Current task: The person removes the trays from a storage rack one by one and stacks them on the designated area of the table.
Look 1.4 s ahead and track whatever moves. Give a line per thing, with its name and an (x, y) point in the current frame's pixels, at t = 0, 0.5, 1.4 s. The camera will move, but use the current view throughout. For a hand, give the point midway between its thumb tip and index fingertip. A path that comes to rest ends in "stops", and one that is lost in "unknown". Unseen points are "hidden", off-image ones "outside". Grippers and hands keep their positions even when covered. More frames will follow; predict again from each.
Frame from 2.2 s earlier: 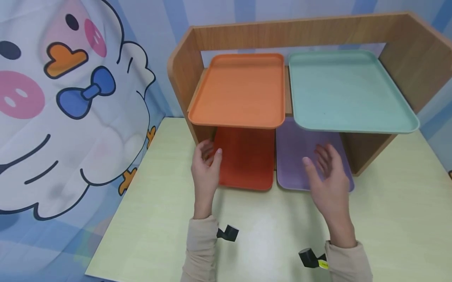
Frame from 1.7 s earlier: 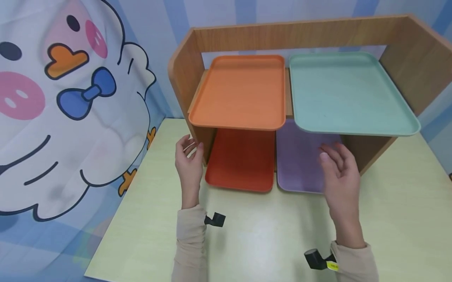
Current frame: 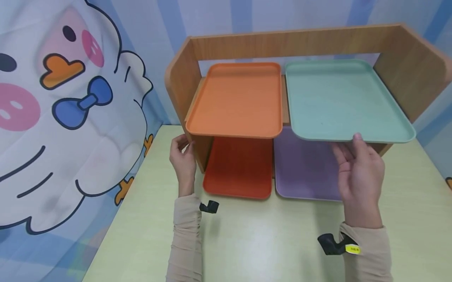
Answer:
mint green tray: (342, 99) (343, 102) (344, 111)
right hand: (342, 134) (343, 136) (344, 154)

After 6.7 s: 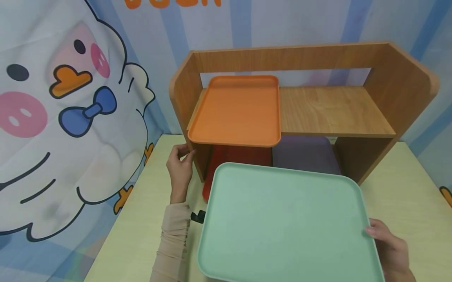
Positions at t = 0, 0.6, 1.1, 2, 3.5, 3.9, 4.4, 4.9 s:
mint green tray: hidden hidden (287, 238) (274, 252) (267, 255) stops

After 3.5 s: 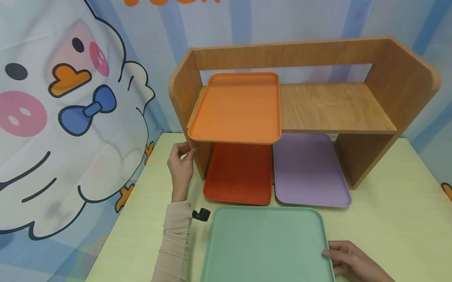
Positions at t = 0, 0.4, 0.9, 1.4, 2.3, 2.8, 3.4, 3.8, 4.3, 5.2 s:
right hand: (312, 245) (322, 249) (321, 250) (315, 250) (315, 248) (317, 229) (310, 208) (298, 202) (296, 191) (283, 175)

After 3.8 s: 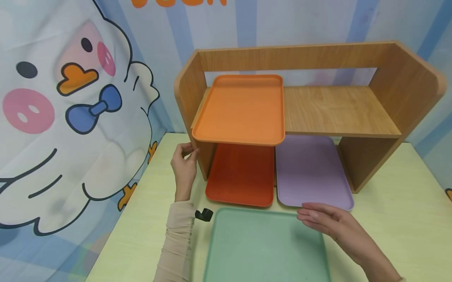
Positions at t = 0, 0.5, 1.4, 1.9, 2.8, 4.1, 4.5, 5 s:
right hand: (300, 204) (299, 193) (286, 177) (277, 169) (260, 155) (252, 137) (252, 138) (257, 145)

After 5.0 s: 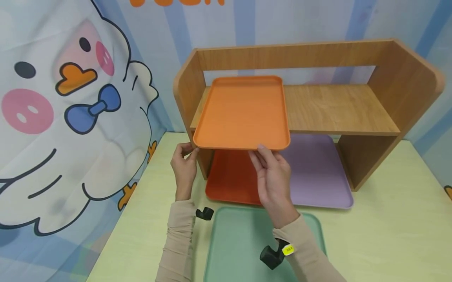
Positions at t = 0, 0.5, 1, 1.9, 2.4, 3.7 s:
orange tray: (244, 111) (249, 117) (256, 124) (265, 132) (269, 140) (275, 172)
right hand: (256, 144) (268, 148) (283, 156) (308, 165) (321, 171) (345, 190)

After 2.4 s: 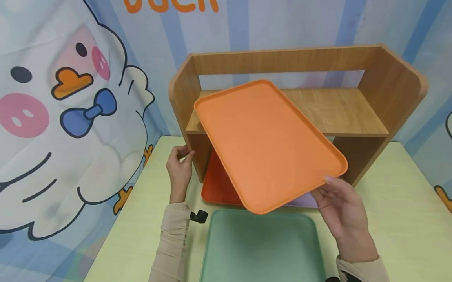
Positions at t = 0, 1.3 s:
orange tray: (263, 142) (269, 173)
right hand: (313, 171) (336, 190)

